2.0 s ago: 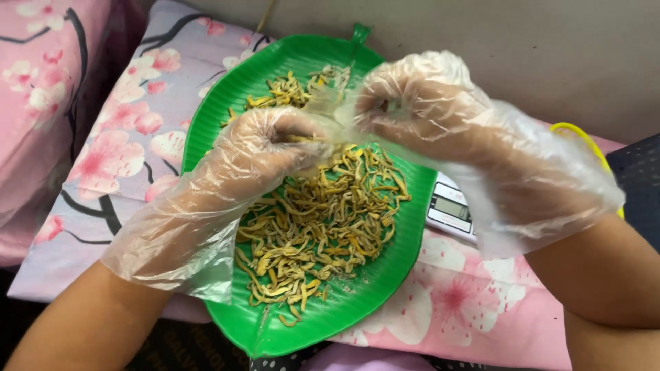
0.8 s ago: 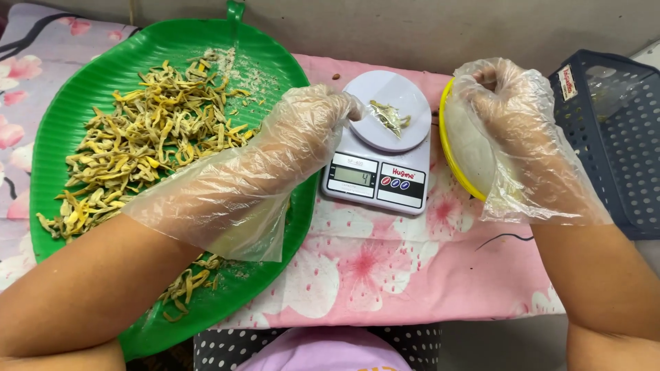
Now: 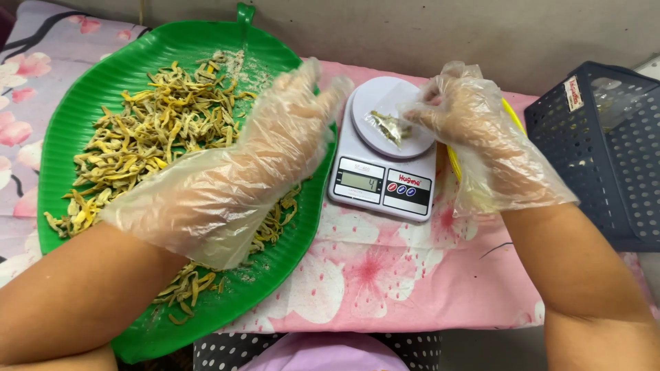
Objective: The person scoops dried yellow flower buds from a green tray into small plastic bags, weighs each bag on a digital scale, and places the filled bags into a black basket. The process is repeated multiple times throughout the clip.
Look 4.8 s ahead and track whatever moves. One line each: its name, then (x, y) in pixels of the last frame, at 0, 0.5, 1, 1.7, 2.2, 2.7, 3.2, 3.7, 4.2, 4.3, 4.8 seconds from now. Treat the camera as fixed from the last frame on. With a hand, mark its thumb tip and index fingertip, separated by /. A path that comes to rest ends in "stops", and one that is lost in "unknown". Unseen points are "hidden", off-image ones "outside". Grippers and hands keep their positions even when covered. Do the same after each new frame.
small clear plastic bag of dried buds: (392, 122) (323, 105) (164, 85) (207, 118) (254, 143) (250, 141) (341, 106) (400, 120) (400, 120) (400, 120) (438, 101)
pinch of dried yellow buds: hidden hidden hidden (280, 130) (284, 97) hidden hidden hidden hidden hidden hidden
left hand: (316, 129)/(339, 82) (325, 145)/(309, 47) (206, 130)/(189, 114) (228, 160)/(217, 141) (262, 186)/(262, 164) (273, 179)/(279, 157) (313, 164)/(298, 173) (346, 147)/(344, 151) (363, 133)/(367, 136) (376, 134)/(379, 127) (405, 129)/(418, 116)
right hand: (412, 112)/(421, 110) (361, 95)/(373, 87) (265, 73)/(267, 73) (287, 128)/(293, 129) (290, 92)/(296, 87) (238, 90)/(253, 95) (374, 93)/(380, 72) (464, 91)/(481, 62) (466, 109)/(484, 76) (452, 107)/(469, 69) (469, 89)/(468, 83)

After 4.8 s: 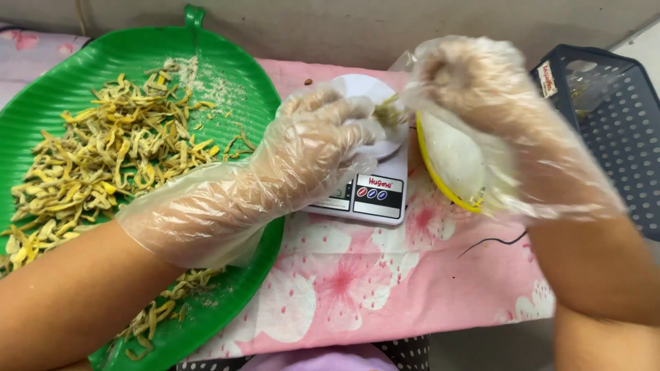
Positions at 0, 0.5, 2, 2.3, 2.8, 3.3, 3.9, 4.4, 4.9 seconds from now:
small clear plastic bag of dried buds: (392, 106) hidden (589, 114) (589, 114) (589, 114) (589, 114) hidden hidden hidden
small clear plastic bag: hidden hidden hidden hidden (488, 188) (448, 139) (247, 179) (159, 191) (174, 202)
left hand: (357, 140)/(368, 126) (532, 134)/(549, 134) (484, 147)/(491, 141) (428, 171)/(444, 143) (383, 200)/(405, 160) (408, 217)/(419, 119) (248, 188)/(229, 209) (140, 190)/(131, 198) (137, 196)/(133, 203)

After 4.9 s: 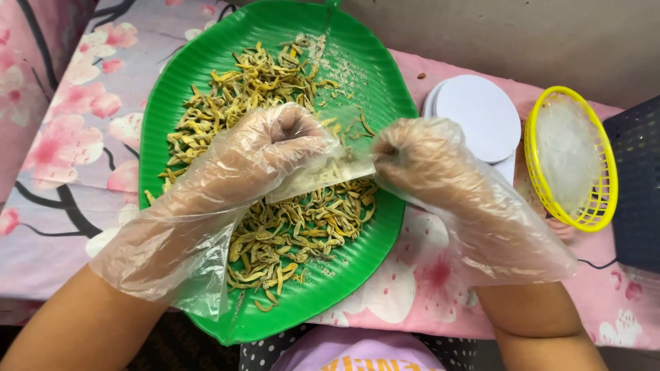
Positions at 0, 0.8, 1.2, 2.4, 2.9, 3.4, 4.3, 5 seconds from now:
small clear plastic bag: (330, 160) (335, 175) (339, 177) (337, 176) (339, 160) (343, 162) (349, 163) (346, 155)
pinch of dried yellow buds: hidden (396, 146) (392, 142) (358, 167) hidden hidden hidden hidden
pinch of dried yellow buds: hidden hidden hidden hidden hidden (419, 106) (411, 111) (414, 129)
left hand: (326, 146)/(320, 152) (337, 161)/(320, 169) (335, 165)/(321, 174) (332, 164)/(328, 168) (341, 156)/(329, 148) (332, 172)/(331, 138) (339, 176)/(335, 144) (337, 172)/(330, 138)
right hand: (374, 165)/(377, 158) (418, 143)/(424, 144) (403, 139)/(415, 142) (385, 146)/(373, 133) (368, 154)/(381, 160) (423, 112)/(425, 123) (426, 122)/(433, 128) (419, 135)/(433, 152)

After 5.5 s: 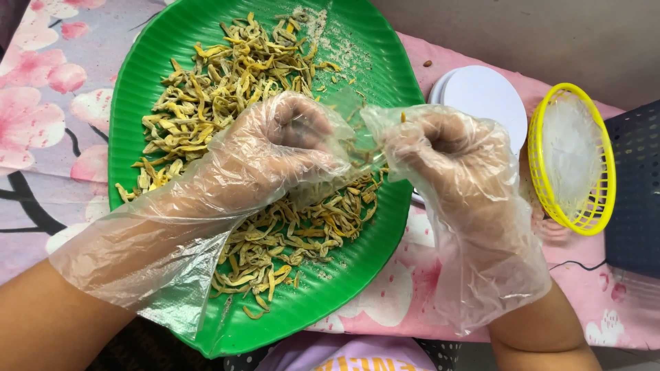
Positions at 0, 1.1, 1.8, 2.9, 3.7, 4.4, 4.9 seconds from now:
small clear plastic bag: (338, 157) (326, 147) (317, 139) (347, 130) (343, 117) (360, 135) (358, 134)
pinch of dried yellow buds: (392, 134) (373, 124) (347, 136) hidden hidden hidden hidden
long dried yellow bud: hidden hidden hidden hidden hidden (452, 62) (386, 80)
left hand: (335, 163)/(325, 134) (312, 111)/(342, 115) (295, 104)/(334, 100) (330, 169)/(343, 110) (333, 148)/(329, 127) (336, 162)/(342, 140) (333, 166)/(339, 144)
right hand: (391, 139)/(398, 145) (418, 128)/(394, 99) (384, 137)/(383, 129) (385, 133)/(381, 131) (376, 188)/(368, 184) (456, 94)/(455, 105) (392, 102)/(408, 107)

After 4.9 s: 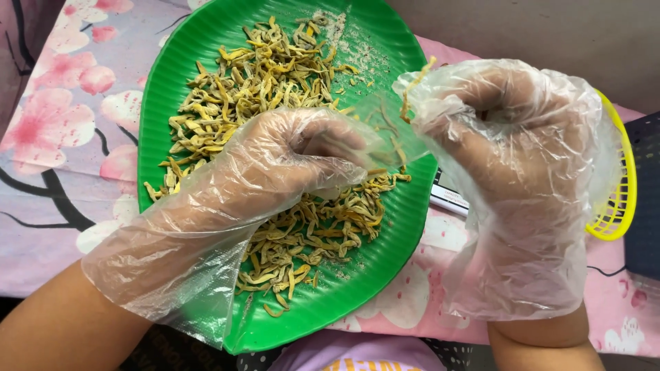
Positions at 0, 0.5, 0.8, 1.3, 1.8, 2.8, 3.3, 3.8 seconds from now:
small clear plastic bag: (379, 139) (370, 140) (372, 156) (361, 153) (360, 117) (371, 139) (372, 151) (352, 121)
long dried yellow bud: (412, 87) (384, 103) (381, 139) (347, 136) (337, 104) (346, 124) (354, 133) (323, 119)
left hand: (354, 170)/(361, 149) (355, 165)/(360, 139) (362, 175)/(369, 162) (354, 159)/(364, 139) (342, 135)/(342, 135) (354, 156)/(355, 157) (360, 174)/(377, 153) (346, 146)/(344, 133)
right hand: (417, 108)/(434, 114) (444, 127)/(402, 111) (405, 173)/(398, 142) (400, 153)/(373, 137) (404, 141)/(416, 136) (437, 112)/(453, 132) (434, 154)/(412, 133) (419, 87)/(428, 78)

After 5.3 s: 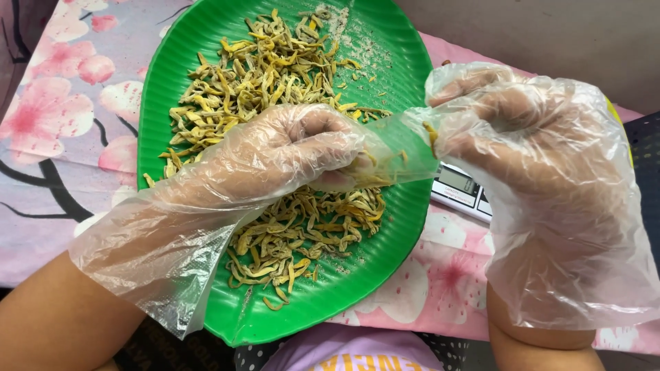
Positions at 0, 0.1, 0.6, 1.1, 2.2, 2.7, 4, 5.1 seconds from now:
small clear plastic bag: (384, 153) (384, 151) (376, 140) (376, 127) (366, 124) (377, 155) (377, 176) (374, 146)
dried yellow bud: (431, 136) (425, 136) (395, 126) hidden hidden hidden hidden hidden
thin dried orange-yellow bud: hidden hidden hidden hidden hidden (430, 114) (386, 157) hidden
left hand: (355, 146)/(356, 153) (356, 145)/(361, 151) (350, 118)/(365, 134) (337, 103)/(361, 117) (353, 147)/(363, 113) (358, 149)/(367, 146) (365, 153)/(390, 163) (361, 171)/(357, 161)
right hand: (446, 145)/(449, 139) (435, 142)/(449, 144) (462, 115)/(423, 120) (469, 125)/(453, 85) (384, 150)/(392, 148) (452, 107)/(458, 105) (421, 148)/(435, 142) (464, 114)/(425, 124)

